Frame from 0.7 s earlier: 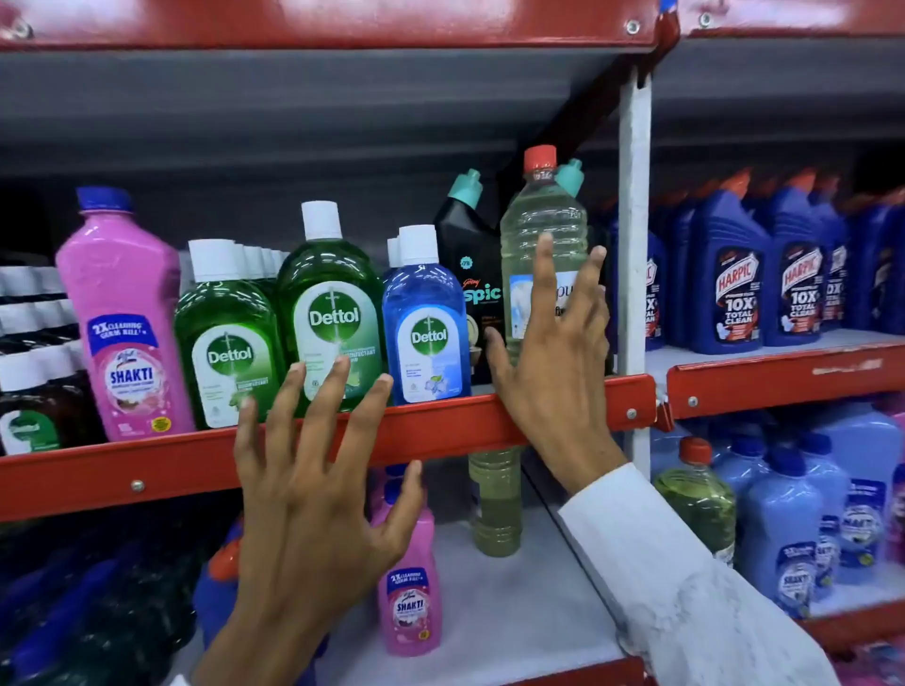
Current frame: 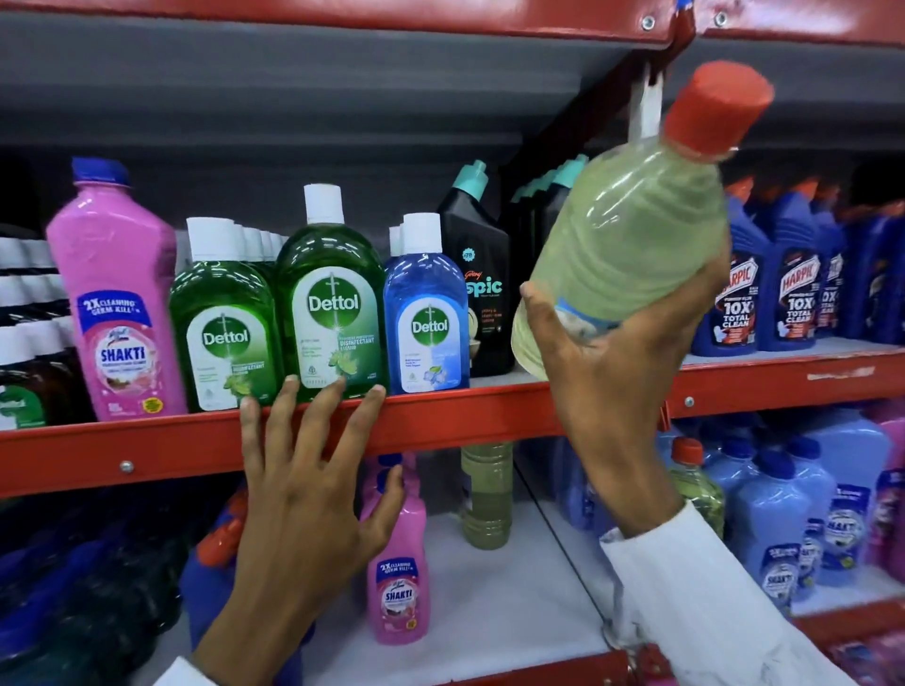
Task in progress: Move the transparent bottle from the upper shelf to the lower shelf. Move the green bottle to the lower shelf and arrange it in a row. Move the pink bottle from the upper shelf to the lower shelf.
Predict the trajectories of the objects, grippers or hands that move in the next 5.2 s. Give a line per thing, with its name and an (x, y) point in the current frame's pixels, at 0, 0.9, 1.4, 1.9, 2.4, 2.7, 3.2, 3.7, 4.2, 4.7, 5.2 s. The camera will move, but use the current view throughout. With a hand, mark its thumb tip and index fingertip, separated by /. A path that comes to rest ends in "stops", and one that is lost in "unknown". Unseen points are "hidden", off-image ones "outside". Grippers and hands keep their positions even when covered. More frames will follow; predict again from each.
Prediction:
pale transparent bottle with red cap: (629, 240) (525, 523) (500, 509) (491, 500) stops
yellow-green bottle with red cap: (693, 502) (693, 502) (693, 502) (693, 502) (697, 531) (717, 536) (659, 542) (519, 544) (526, 545) (498, 555) (498, 555)
left hand: (395, 469)/(370, 392) (371, 474)/(365, 390) (368, 474)/(366, 394) (493, 496)/(476, 401) (511, 487)/(500, 402) (503, 491)/(497, 406) (436, 480)/(411, 409) (389, 482)/(361, 403) (375, 491)/(360, 413) (198, 510)/(168, 425) (156, 524)/(148, 436)
right hand: (533, 284)/(694, 228) (486, 552)/(544, 498) (464, 525)/(517, 482) (569, 572)/(595, 527) (635, 556)/(724, 523) (652, 551)/(733, 518) (575, 587)/(654, 525) (482, 580)/(532, 521) (481, 553)/(578, 489) (238, 416)/(242, 314) (35, 304)/(55, 161)

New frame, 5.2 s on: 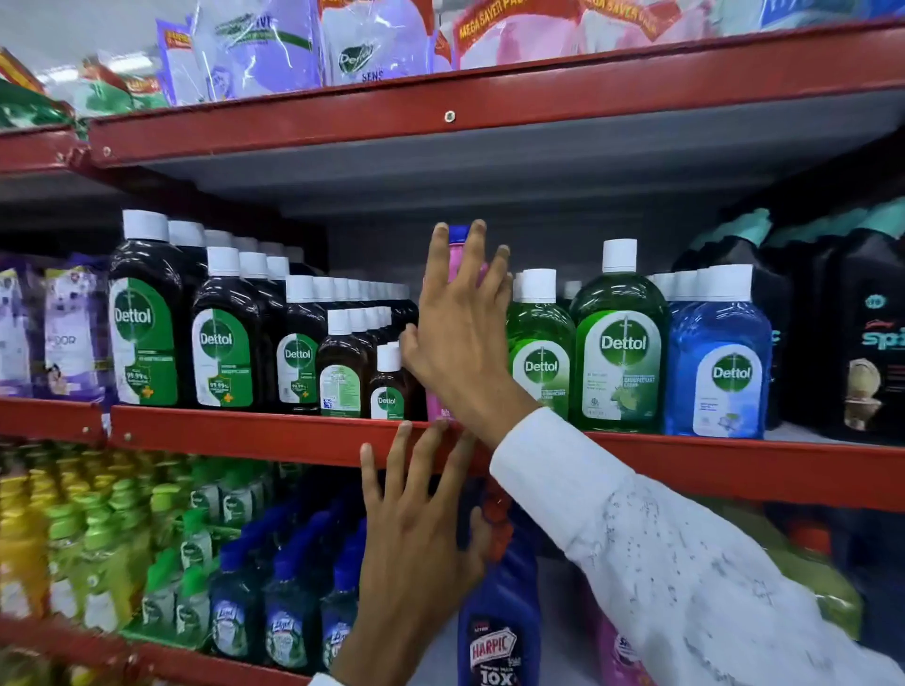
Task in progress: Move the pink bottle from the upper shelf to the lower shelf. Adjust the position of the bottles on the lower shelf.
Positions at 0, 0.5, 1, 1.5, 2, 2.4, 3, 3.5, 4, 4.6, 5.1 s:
yellow-green bottle with red cap: (816, 591) (816, 591) (816, 591) (816, 591) (816, 591) (816, 591) (816, 591) (816, 591) (849, 643) (804, 638) (789, 638)
pink Shakti bottle with blue cap: (455, 318) (456, 279) (691, 540) (654, 630) (645, 634) (637, 631) (641, 630) stops
left hand: (478, 513)/(469, 439) (487, 512)/(470, 438) (513, 501)/(491, 424) (505, 509)/(490, 425) (533, 544)/(507, 462) outside/(603, 662) outside/(610, 675) outside outside/(763, 663) outside/(770, 671) outside/(742, 685)
right hand: (410, 330)/(445, 231) (424, 256)/(447, 142) (639, 509)/(678, 408) (615, 607)/(644, 547) (605, 631)/(635, 577) outside/(676, 662) outside/(662, 678) outside outside/(812, 671) outside outside

